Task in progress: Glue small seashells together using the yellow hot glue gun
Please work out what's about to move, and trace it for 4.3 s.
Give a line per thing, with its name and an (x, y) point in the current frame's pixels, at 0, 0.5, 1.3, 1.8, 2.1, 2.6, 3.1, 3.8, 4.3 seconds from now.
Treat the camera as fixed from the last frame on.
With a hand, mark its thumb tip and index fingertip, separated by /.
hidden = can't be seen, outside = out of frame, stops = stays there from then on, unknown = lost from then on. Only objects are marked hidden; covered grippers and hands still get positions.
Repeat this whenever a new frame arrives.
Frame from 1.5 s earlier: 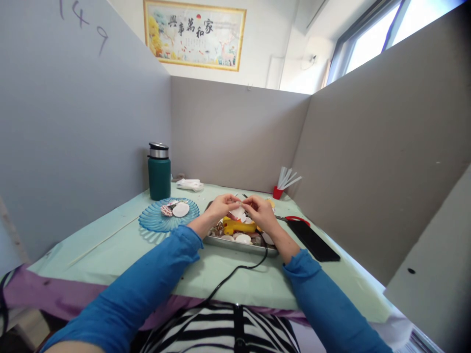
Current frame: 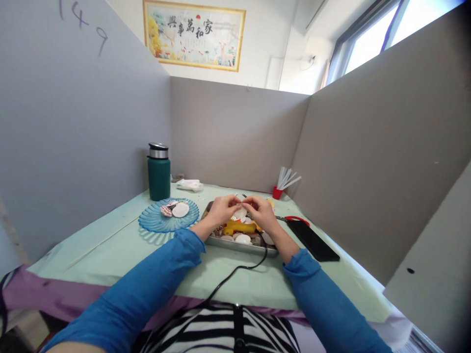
yellow hot glue gun: (238, 227) (238, 227) (238, 227) (238, 227) (238, 227) (238, 227) (238, 227) (246, 204) (256, 189)
white seashell craft piece: (241, 211) (241, 211) (239, 210) (241, 209) (241, 209) (241, 207) (235, 204) (225, 196) (226, 196)
left hand: (240, 206)/(241, 204) (241, 205)/(240, 205) (244, 205)/(240, 205) (245, 206)/(240, 202) (244, 204)/(241, 199) (243, 200)/(243, 200) (235, 195)/(234, 198) (222, 189)/(223, 192) (223, 189)/(224, 192)

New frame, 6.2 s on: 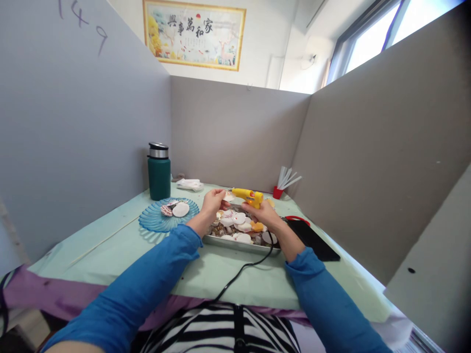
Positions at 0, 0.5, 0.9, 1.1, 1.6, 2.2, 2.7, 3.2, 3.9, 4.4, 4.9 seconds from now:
left hand: (226, 192)/(226, 191) (225, 192)/(226, 192) (225, 192)/(226, 192) (226, 192)/(227, 192) (226, 192)/(227, 192) (227, 192)/(226, 192) (226, 191)/(226, 191) (226, 191)/(226, 192) (226, 191)/(226, 192) (226, 191)/(226, 192) (219, 188)/(217, 187)

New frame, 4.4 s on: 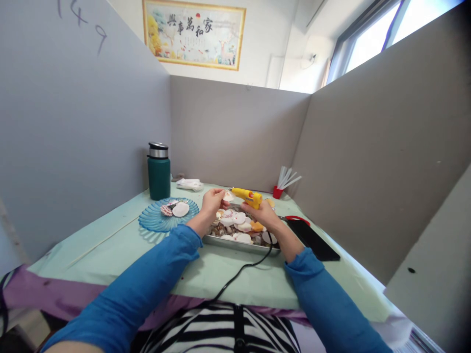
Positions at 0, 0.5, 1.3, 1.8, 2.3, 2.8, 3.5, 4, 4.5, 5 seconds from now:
yellow hot glue gun: (249, 196) (248, 198) (240, 226) stops
white seashell craft piece: (228, 196) (223, 191) (232, 196) (241, 206) (241, 207) (241, 207) (240, 205) (240, 206) (240, 209) (239, 210)
left hand: (226, 191)/(225, 192) (218, 188)/(217, 187) (231, 192)/(228, 191) (242, 200)/(240, 199) (243, 201)/(241, 198) (243, 201)/(242, 199) (241, 201)/(240, 200) (244, 202)/(243, 200) (243, 200)/(242, 200) (243, 202)/(240, 203)
right hand: (242, 205)/(244, 209) (242, 208)/(243, 208) (241, 216)/(241, 212) (247, 199)/(249, 204) (247, 199)/(250, 206) (247, 200)/(251, 207) (246, 201)/(248, 207) (247, 200)/(248, 204) (247, 201)/(246, 204) (245, 204)/(244, 206)

